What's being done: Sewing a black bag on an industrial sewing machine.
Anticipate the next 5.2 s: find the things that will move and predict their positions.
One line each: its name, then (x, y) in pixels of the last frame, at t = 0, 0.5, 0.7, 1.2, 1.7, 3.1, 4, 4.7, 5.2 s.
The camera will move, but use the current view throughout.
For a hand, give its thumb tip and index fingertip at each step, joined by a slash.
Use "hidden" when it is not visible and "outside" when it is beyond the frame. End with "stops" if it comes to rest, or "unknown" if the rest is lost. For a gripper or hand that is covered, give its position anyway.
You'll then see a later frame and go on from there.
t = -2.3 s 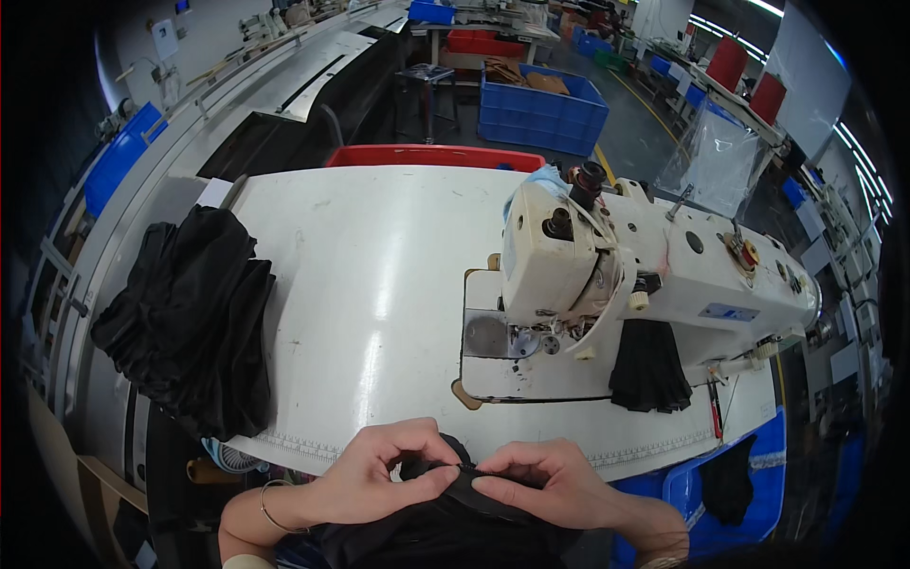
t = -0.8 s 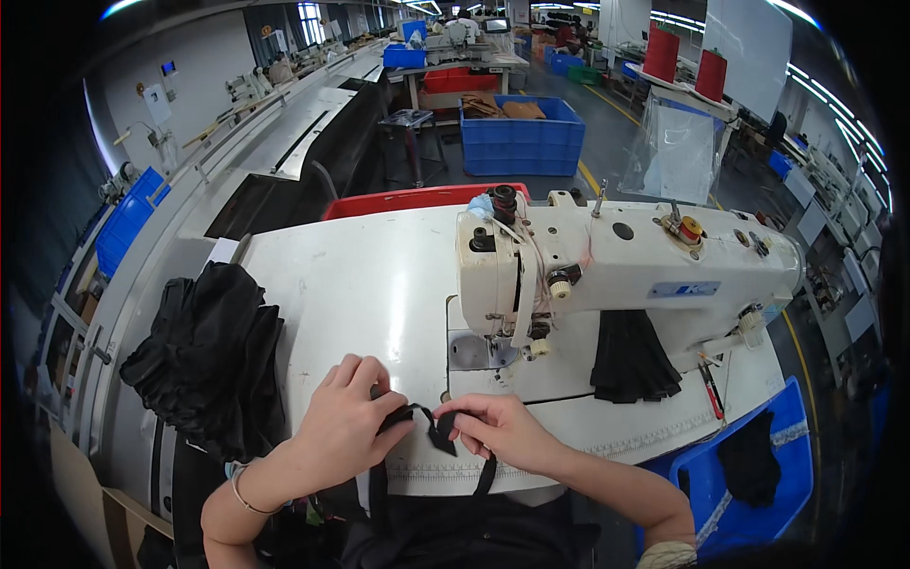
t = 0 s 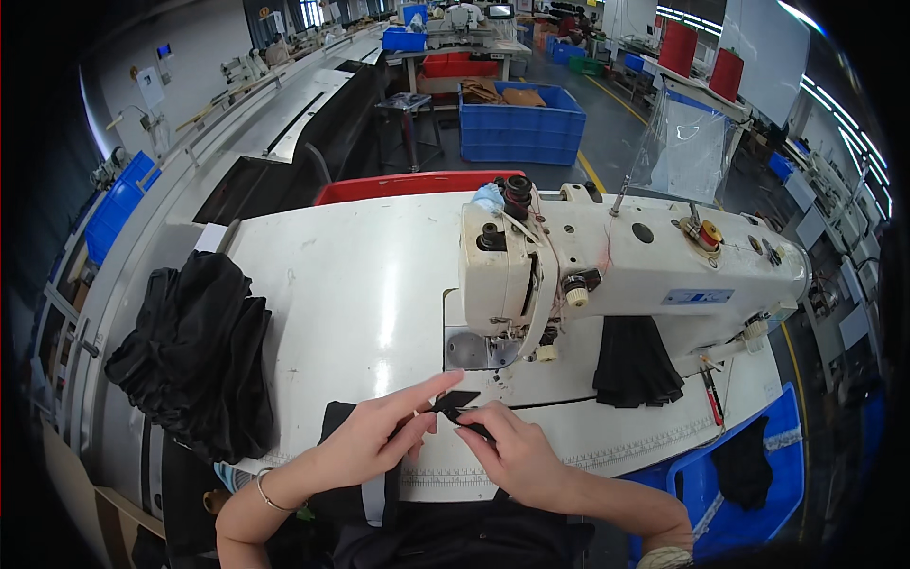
black fabric bag with zipper and grey stripe: (355, 477) (369, 477) (371, 464) (384, 513) (391, 539) (408, 535) (301, 391) (322, 399) (323, 402)
left hand: (424, 425)/(451, 369) (438, 443)/(448, 366) (436, 466)/(422, 404) (381, 463)/(405, 443) (416, 505)/(418, 481) (428, 496)/(436, 475) (372, 398)/(372, 381) (427, 388)/(442, 371) (422, 417)/(436, 388)
right hand: (461, 439)/(465, 418) (471, 426)/(473, 404) (476, 418)/(481, 396) (483, 431)/(453, 387) (468, 463)/(428, 455) (445, 504)/(454, 448) (425, 393)/(424, 387) (448, 421)/(449, 395) (456, 414)/(449, 406)

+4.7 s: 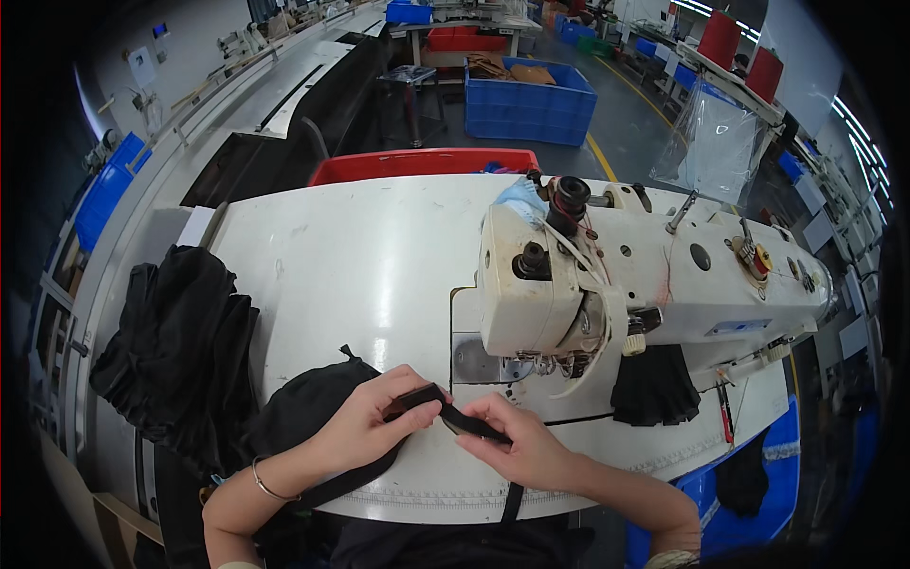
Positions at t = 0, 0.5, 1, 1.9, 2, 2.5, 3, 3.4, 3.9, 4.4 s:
black fabric bag with zipper and grey stripe: (316, 420) (317, 422) (315, 417) (358, 351) (359, 351) (385, 351) (386, 387) (374, 368) (371, 352) (349, 372)
left hand: (433, 409)/(450, 388) (428, 438)/(444, 408) (431, 416)/(438, 393) (491, 350)/(497, 313) (487, 340)/(493, 304) (344, 438)/(349, 409) (325, 427)/(344, 402) (451, 429)/(448, 393) (466, 385)/(474, 366) (457, 409)/(475, 392)
right hand: (455, 442)/(457, 412) (465, 435)/(456, 424) (467, 474)/(447, 446) (526, 442)/(500, 412) (518, 445)/(496, 413) (503, 551)/(474, 539) (436, 395)/(433, 374) (468, 439)/(457, 403) (505, 475)/(488, 433) (501, 461)/(493, 448)

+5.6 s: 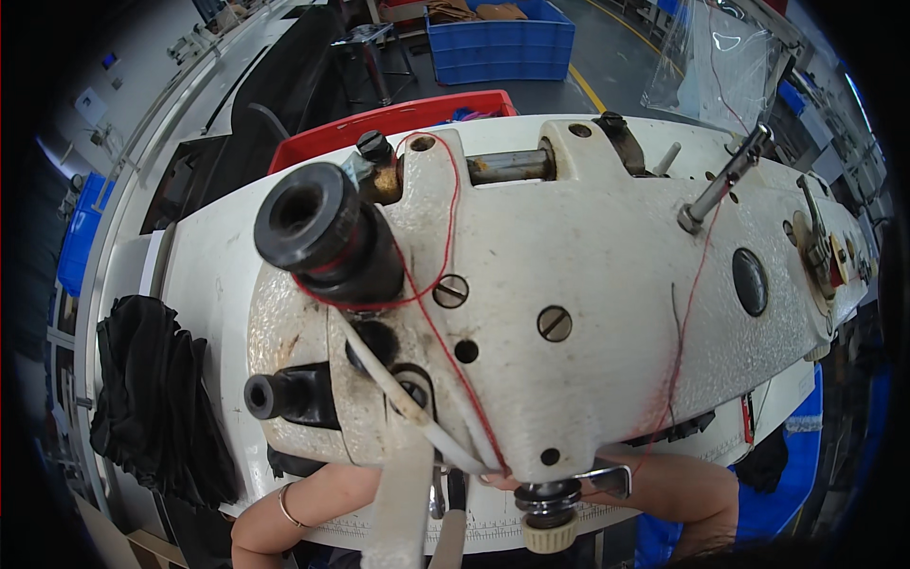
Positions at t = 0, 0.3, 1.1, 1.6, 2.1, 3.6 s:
black fabric bag with zipper and grey stripe: (291, 462) (292, 462) (316, 429) (312, 406) (316, 401) (335, 386)
left hand: (412, 444)/(429, 432) (420, 438)/(434, 419) (437, 445)/(453, 422) (433, 443)/(450, 418) (429, 443)/(447, 417) (428, 428)/(427, 406)
right hand: (485, 467)/(474, 448) (489, 466)/(478, 448) (496, 448)/(467, 437) (479, 467)/(452, 440) (499, 437)/(465, 421) (514, 429)/(485, 408)

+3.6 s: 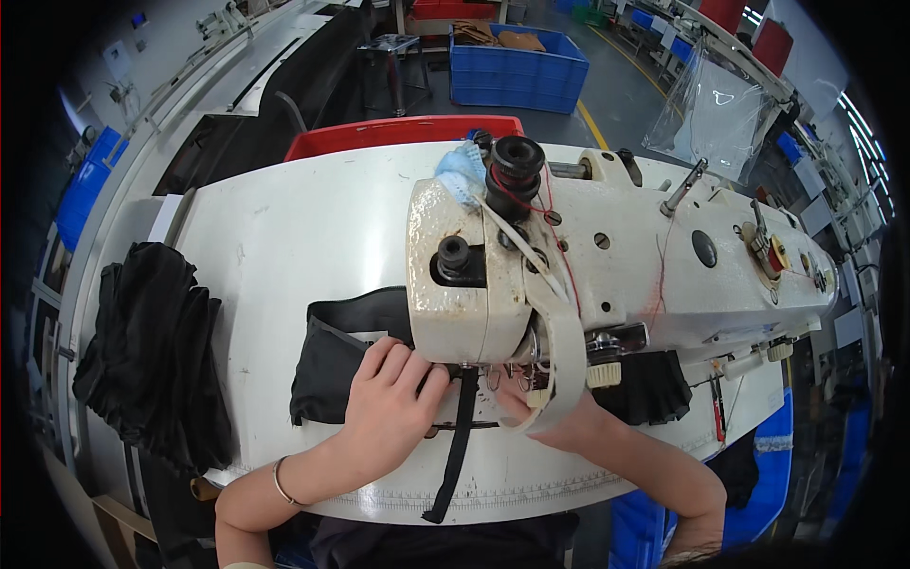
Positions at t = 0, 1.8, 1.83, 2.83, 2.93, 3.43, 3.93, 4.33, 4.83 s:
black fabric bag with zipper and grey stripe: (355, 353) (406, 408) (405, 415) (413, 422) (412, 422) (413, 424) (367, 422) hidden hidden
left hand: (440, 397)/(443, 374) (440, 494)/(443, 487) (438, 518)/(438, 513) (442, 515)/(455, 501) (448, 512)/(459, 496) (450, 514)/(463, 493) (443, 451)/(464, 427) (423, 422)/(442, 401) (431, 440)/(451, 418)
right hand: (512, 410)/(489, 386) (492, 493)/(476, 475) (492, 503)/(476, 485) (494, 513)/(485, 500) (496, 514)/(488, 500) (502, 519)/(491, 502) (500, 464)/(500, 457) (501, 441)/(493, 426) (515, 421)/(505, 401)

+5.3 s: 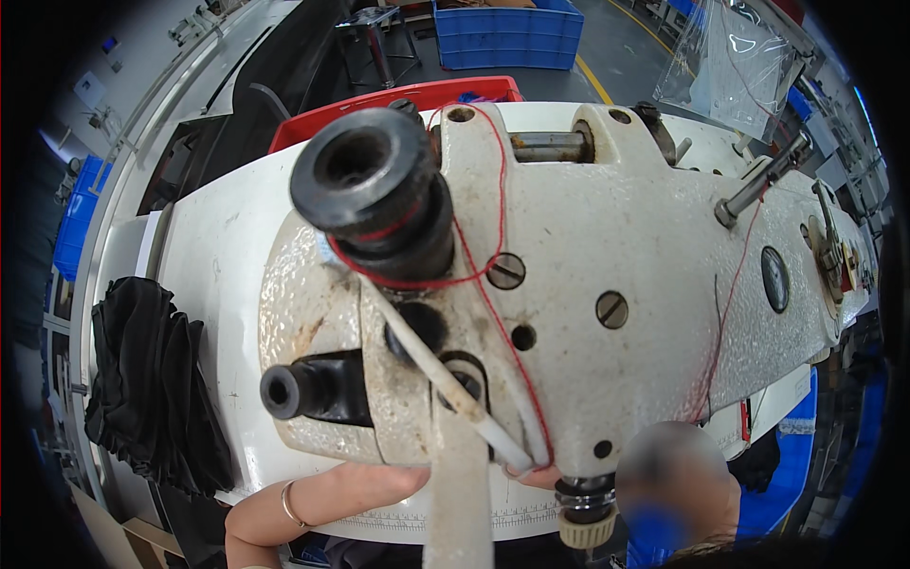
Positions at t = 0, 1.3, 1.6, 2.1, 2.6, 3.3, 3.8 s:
black fabric bag with zipper and grey stripe: hidden (352, 286) (362, 275) (344, 512) (755, 508) (757, 452) hidden
left hand: (429, 447)/(456, 431) (444, 399)/(454, 376) (457, 387)/(457, 362) outside/(493, 567) (447, 537)/(466, 521) (467, 515)/(469, 496) (111, 465)/(85, 452)
right hand: (514, 442)/(501, 421) (523, 408)/(519, 408) (516, 397)/(507, 397) (413, 463)/(392, 448) (753, 543)/(779, 509) (684, 481)/(688, 480) (221, 491)/(192, 455)

